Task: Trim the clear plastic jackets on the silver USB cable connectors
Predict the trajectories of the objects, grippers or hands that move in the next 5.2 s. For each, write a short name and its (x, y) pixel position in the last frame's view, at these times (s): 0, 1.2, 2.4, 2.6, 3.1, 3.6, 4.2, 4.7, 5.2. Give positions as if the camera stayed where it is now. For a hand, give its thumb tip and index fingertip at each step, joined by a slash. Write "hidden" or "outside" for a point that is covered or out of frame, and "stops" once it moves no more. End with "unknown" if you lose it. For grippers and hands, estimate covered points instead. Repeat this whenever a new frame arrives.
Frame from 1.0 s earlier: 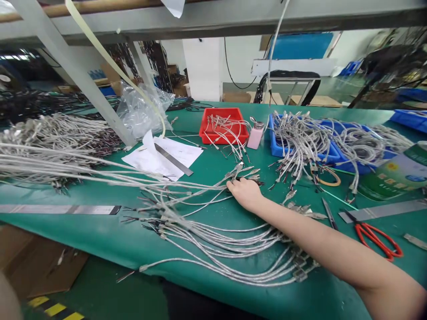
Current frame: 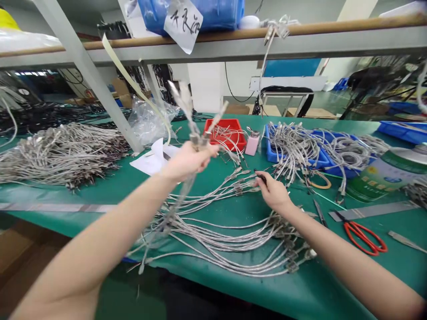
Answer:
bunch of silver USB cables: hidden (235, 199) (270, 221) (271, 221) (262, 214) (261, 215) (263, 217) stops
black-handled cutting pliers: (262, 179) (309, 201) (297, 200) (298, 201) (279, 199) (277, 204) (280, 199) (294, 202) (278, 202)
right hand: (256, 179)/(254, 173) (310, 192)/(304, 194) (291, 199)/(287, 209) (291, 200)/(289, 211) (287, 211)/(273, 200) (283, 215)/(273, 209) (286, 206)/(284, 218) (285, 203)/(288, 214) (284, 209)/(279, 218)

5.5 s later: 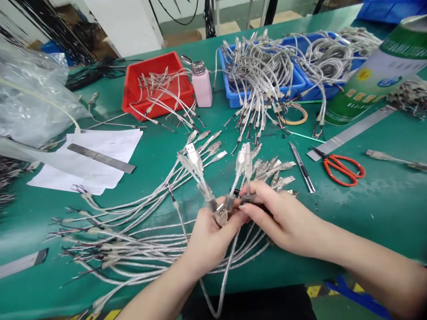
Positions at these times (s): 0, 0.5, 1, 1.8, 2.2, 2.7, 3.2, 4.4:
bunch of silver USB cables: (227, 213) (230, 208) (225, 210) (229, 214) (230, 213) (217, 205) (214, 203) (211, 207)
black-handled cutting pliers: (251, 201) (259, 183) (243, 188) (256, 181) (256, 182) (260, 168) (269, 171) (269, 171)
slim metal utility knife: (302, 168) (302, 168) (302, 168) (302, 168) (302, 168) (303, 168) (303, 167) (242, 202)
left hand: (253, 216)/(248, 211) (251, 212)/(249, 205) (248, 207)/(243, 207) (255, 219)/(248, 215) (258, 221)/(245, 213) (239, 202)/(232, 197) (235, 203)/(229, 196) (231, 201)/(230, 190)
right hand: (245, 206)/(241, 201) (252, 182)/(252, 193) (251, 188)/(240, 193) (252, 183)/(249, 193) (251, 184)/(247, 192) (264, 159)/(263, 155) (298, 154)/(300, 150) (250, 205)/(239, 196)

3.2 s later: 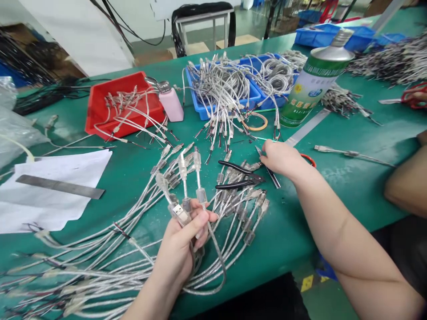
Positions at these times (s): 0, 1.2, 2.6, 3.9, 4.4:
slim metal utility knife: (268, 168) (207, 211) (207, 210) (206, 213) (210, 202)
right hand: (263, 157)/(265, 153) (219, 211)/(209, 205) (220, 212)/(208, 205) (218, 213)/(209, 202) (222, 207)/(212, 197)

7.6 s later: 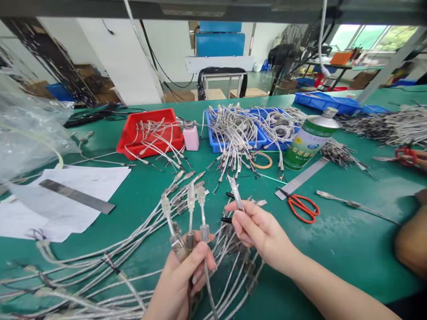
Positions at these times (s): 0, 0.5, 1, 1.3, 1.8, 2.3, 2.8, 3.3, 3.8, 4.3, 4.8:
bunch of silver USB cables: (189, 252) (192, 254) (196, 257) (198, 257) (201, 257) (201, 258) (191, 249) (196, 248) (201, 251) (204, 252) (207, 256)
black-handled cutting pliers: (230, 209) (230, 209) (230, 209) (230, 209) (230, 209) (230, 209) (230, 209) (244, 200) (259, 189) (272, 200) (272, 200)
slim metal utility knife: (237, 195) (234, 201) (226, 224) (214, 246) (214, 248) (218, 236) (236, 204) (237, 204) (253, 187) (234, 208) (245, 206)
left hand: (207, 240)/(210, 239) (210, 245)/(207, 241) (215, 249)/(209, 247) (222, 255)/(214, 255) (222, 254)/(215, 256) (224, 254)/(216, 252) (213, 240)/(210, 227) (218, 245)/(208, 233) (221, 248)/(218, 239) (222, 251)/(221, 239) (227, 257)/(224, 247)
right hand: (236, 212)/(226, 211) (236, 218)/(224, 205) (229, 232)/(217, 217) (219, 251)/(206, 243) (221, 247)/(208, 237) (222, 240)/(211, 240) (236, 212)/(237, 216) (243, 211)/(244, 209) (259, 195)/(261, 193) (226, 220)/(224, 227) (231, 216)/(242, 226)

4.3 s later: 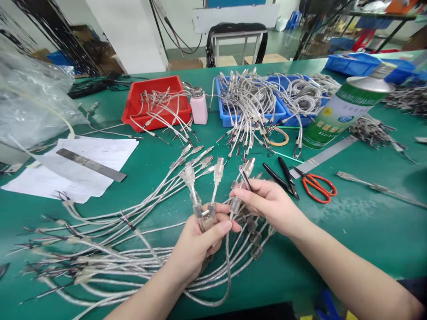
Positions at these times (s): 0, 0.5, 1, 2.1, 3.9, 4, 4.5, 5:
bunch of silver USB cables: (212, 220) (215, 224) (205, 221) hidden (208, 220) (210, 223) (193, 218) (188, 218)
slim metal utility knife: (246, 180) (259, 179) (251, 196) hidden (251, 182) (253, 187) (238, 181) (234, 190)
left hand: (231, 221)/(229, 210) (236, 226)/(233, 217) (228, 218)/(221, 219) unknown
right hand: (237, 192)/(233, 199) (243, 188)/(253, 199) (235, 205)/(235, 212) unknown

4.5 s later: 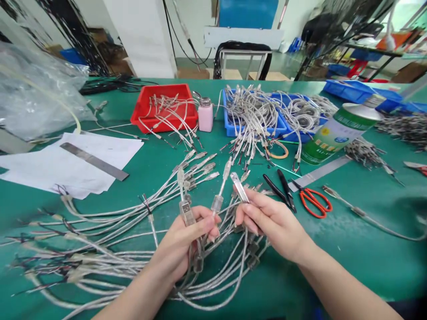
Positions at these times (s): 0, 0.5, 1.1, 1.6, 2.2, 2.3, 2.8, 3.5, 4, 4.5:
bunch of silver USB cables: (195, 222) (190, 222) (189, 222) (190, 223) (194, 224) (194, 225) (195, 225) (209, 234) (212, 231) (201, 226)
slim metal utility knife: (241, 189) (236, 198) (238, 201) (231, 217) (227, 217) (228, 217) (229, 217) (259, 204) (258, 203) (241, 206)
left hand: (215, 217)/(213, 224) (215, 218)/(215, 221) (212, 216)/(214, 220) (214, 220)/(209, 223) (217, 224)/(211, 228) (218, 223)/(212, 228) (218, 220)/(214, 226) (231, 231)/(237, 241) (238, 240)/(230, 237) (226, 229)/(219, 231)
right hand: (245, 207)/(231, 192) (246, 217)/(229, 198) (245, 212)/(233, 202) (237, 223)/(223, 207) (236, 221)/(222, 207) (236, 221)/(223, 208) (234, 221)/(224, 208) (242, 212)/(232, 206) (239, 205)/(239, 213) (243, 213)/(230, 197)

